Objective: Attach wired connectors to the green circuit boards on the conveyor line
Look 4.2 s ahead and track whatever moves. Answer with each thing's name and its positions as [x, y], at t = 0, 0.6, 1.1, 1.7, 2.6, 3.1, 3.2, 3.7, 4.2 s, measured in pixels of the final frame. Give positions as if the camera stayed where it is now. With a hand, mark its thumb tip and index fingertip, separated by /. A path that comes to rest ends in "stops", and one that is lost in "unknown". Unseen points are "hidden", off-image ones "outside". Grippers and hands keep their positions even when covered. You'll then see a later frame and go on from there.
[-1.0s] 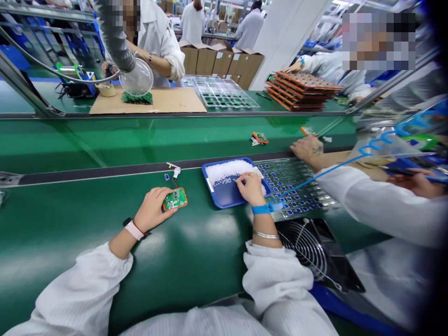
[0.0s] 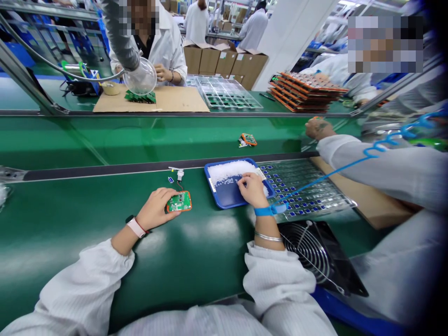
green circuit board in orange case: [179, 202] [178, 207] [176, 208] [180, 203] [179, 208] [179, 208] [180, 208] [185, 204] [140, 137]
left hand: [180, 212]/[181, 195] [182, 198]/[184, 200] [181, 198]/[181, 200] [186, 216]/[185, 195] [183, 198]/[186, 198] [181, 199]/[183, 202] [181, 198]/[182, 202] [185, 213]/[185, 188] [147, 141]/[132, 124]
right hand: [240, 181]/[239, 185] [185, 198]/[185, 201] [186, 198]/[185, 203] [240, 180]/[239, 182] [190, 196]/[190, 200] [186, 198]/[186, 202] [186, 197]/[187, 202] [211, 183]/[209, 185] [238, 172]/[235, 173]

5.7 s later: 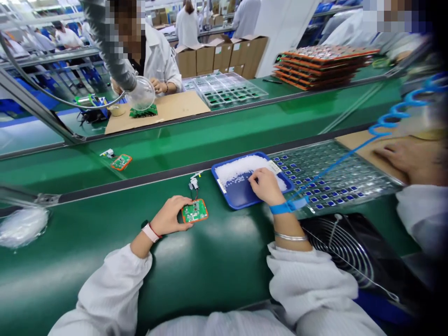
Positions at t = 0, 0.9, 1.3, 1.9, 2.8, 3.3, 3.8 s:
green circuit board in orange case: [195, 211] [189, 218] [190, 216] [193, 213] [191, 217] [193, 216] [195, 207]
left hand: [193, 224]/[195, 203] [194, 206]/[196, 209] [198, 214]/[195, 207] [200, 218]/[198, 204] [196, 206]/[198, 209] [195, 206]/[196, 209] [199, 214]/[195, 190]
right hand: [250, 177]/[250, 181] [199, 206]/[199, 210] [207, 196]/[207, 201] [251, 178]/[251, 182] [199, 205]/[200, 209] [200, 205]/[201, 209] [222, 183]/[222, 186]

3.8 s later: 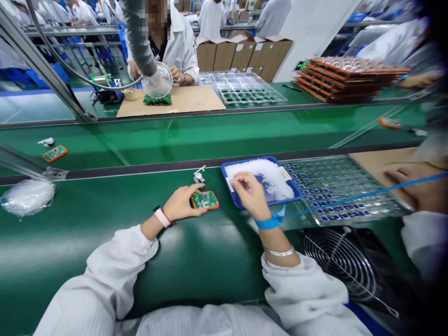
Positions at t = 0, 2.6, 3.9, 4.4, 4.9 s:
green circuit board in orange case: [204, 200] [83, 153] stops
right hand: [234, 181]/[233, 183] [264, 178]/[261, 176] [263, 181]/[257, 175] stops

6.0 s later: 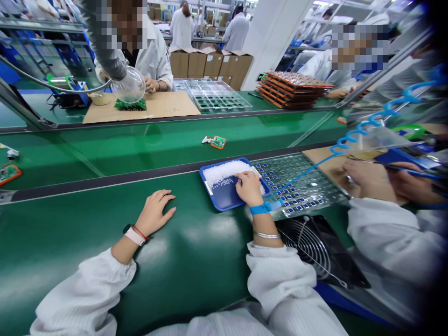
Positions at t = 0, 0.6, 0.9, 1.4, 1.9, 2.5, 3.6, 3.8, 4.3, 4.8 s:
green circuit board in orange case: [218, 143] [218, 143] [218, 143] [218, 143] [218, 143] [218, 143] [158, 148] [155, 146] [148, 151] [177, 195]
left hand: [175, 208]/[176, 198] [175, 208]/[176, 198] [175, 208]/[175, 199] [175, 208]/[176, 199] [175, 208]/[176, 198] [175, 208]/[175, 198] [166, 159]/[154, 149] [160, 154]/[150, 146] [154, 156]/[142, 148] [178, 203]/[174, 187]
right hand: [240, 183]/[235, 176] [240, 182]/[234, 176] [240, 182]/[234, 177] [240, 182]/[233, 179] [239, 182]/[233, 177] [239, 182]/[233, 177] [237, 176]/[236, 175] [239, 177]/[239, 180] [236, 179]/[235, 182] [229, 179]/[228, 182]

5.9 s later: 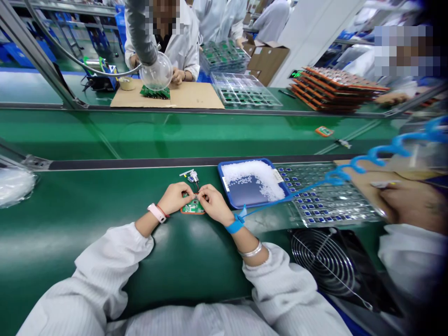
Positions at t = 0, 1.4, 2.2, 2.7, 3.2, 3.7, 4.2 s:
green circuit board in orange case: [193, 206] [192, 203] [204, 194] [178, 138] [114, 126] stops
left hand: [193, 197]/[193, 199] [197, 196]/[199, 199] [198, 206]/[198, 189] [177, 149]/[174, 136] [179, 159]/[179, 155] [181, 178]/[182, 175] [182, 179]/[183, 176]
right hand: [198, 196]/[198, 201] [201, 196]/[200, 200] [224, 182]/[222, 185] [240, 176]/[237, 178] [246, 176]/[241, 177] [242, 178]/[238, 179] [241, 181]/[236, 180]

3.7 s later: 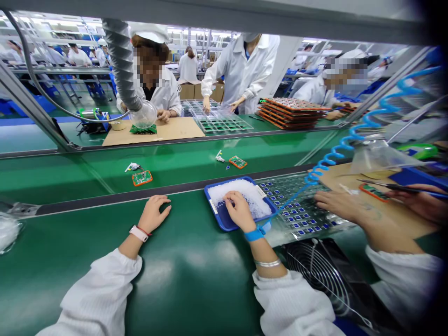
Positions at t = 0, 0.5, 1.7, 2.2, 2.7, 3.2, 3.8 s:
green circuit board in orange case: [237, 162] [237, 162] [237, 162] [237, 162] [237, 162] [178, 167] [185, 197]
left hand: [170, 206]/[171, 203] [171, 207]/[173, 203] [171, 205]/[172, 202] [189, 181]/[189, 178] [187, 173]/[188, 172] [175, 176]/[164, 171] [182, 201]/[174, 189]
right hand: [227, 199]/[223, 200] [226, 202]/[222, 202] [225, 203]/[220, 204] [225, 203]/[220, 204] [225, 204]/[220, 204] [230, 201]/[225, 201] [233, 201]/[233, 202]

